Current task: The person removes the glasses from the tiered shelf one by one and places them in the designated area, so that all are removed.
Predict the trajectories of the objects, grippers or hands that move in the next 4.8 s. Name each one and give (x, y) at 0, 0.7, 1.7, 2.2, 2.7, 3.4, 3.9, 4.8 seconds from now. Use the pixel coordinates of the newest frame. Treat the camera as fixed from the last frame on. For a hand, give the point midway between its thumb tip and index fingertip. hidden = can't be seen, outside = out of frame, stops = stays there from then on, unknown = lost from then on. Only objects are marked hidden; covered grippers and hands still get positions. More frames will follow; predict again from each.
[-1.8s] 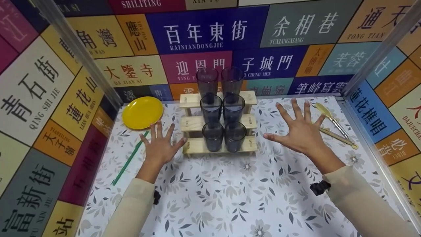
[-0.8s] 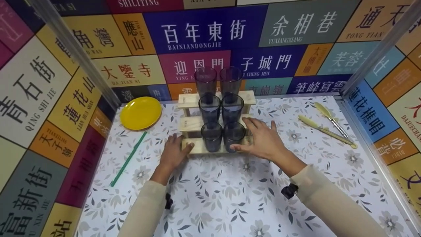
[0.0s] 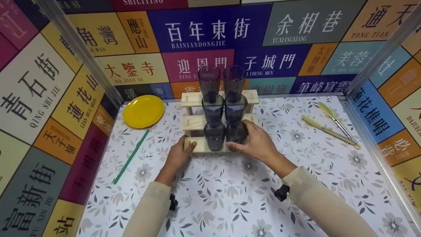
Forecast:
dark blue-gray glass: (237, 135) (236, 135) (266, 130) (279, 125) (278, 126) stops
right hand: (238, 130) (237, 128) (268, 122) (281, 116) stops

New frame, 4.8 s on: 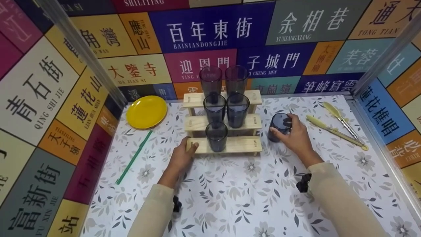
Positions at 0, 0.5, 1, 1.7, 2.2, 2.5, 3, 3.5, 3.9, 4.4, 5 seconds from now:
dark blue-gray glass: (216, 136) (216, 136) (216, 136) (216, 136) (216, 135) (216, 135) (216, 135) (217, 135) (218, 135) (225, 133) (239, 132)
right hand: (284, 119) (281, 115) (254, 124) (224, 131) (218, 129) (217, 128) (217, 129) (217, 129) (219, 128) (226, 126) (239, 126)

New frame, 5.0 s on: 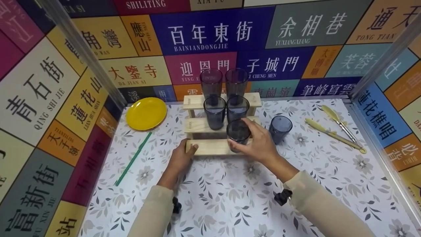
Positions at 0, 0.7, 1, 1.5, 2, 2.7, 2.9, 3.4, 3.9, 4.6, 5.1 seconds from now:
dark blue-gray glass: (238, 134) (255, 133) (262, 134) (271, 133) (277, 135) (291, 137) (296, 136) (308, 130) (304, 124) (301, 129) (299, 129)
right hand: (239, 128) (256, 126) (264, 126) (272, 126) (279, 127) (293, 129) (298, 129) (309, 122) (309, 116) (304, 121) (303, 121)

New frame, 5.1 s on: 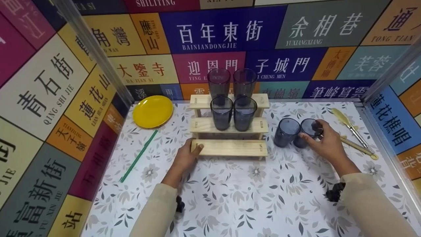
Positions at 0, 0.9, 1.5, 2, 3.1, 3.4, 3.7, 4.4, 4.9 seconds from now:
right hand: (312, 124) (311, 125) (311, 126) (313, 123) (297, 111) (283, 108) (263, 107) (245, 103) (244, 103)

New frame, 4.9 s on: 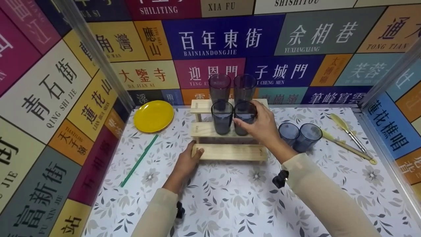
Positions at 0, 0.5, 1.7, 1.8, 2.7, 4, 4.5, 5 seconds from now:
dark blue-gray glass: (244, 118) (245, 118) (255, 118) (256, 118) (273, 125) (291, 140) (294, 147) (294, 153)
right hand: (244, 108) (245, 109) (256, 107) (258, 107) (275, 115) (294, 130) (296, 138) (295, 146)

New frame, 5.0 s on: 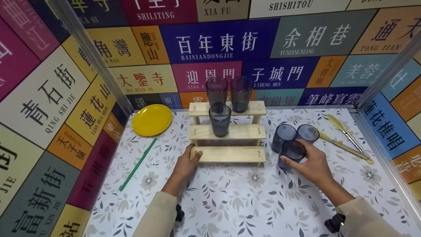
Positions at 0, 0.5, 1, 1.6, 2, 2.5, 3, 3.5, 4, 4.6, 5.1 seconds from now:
dark blue-gray glass: (291, 154) (291, 155) (289, 154) (288, 154) (288, 155) (286, 155) (280, 156) stops
right hand: (292, 147) (291, 148) (291, 147) (291, 147) (290, 147) (294, 144) (292, 134) (275, 125) (253, 119) (232, 115) (223, 110)

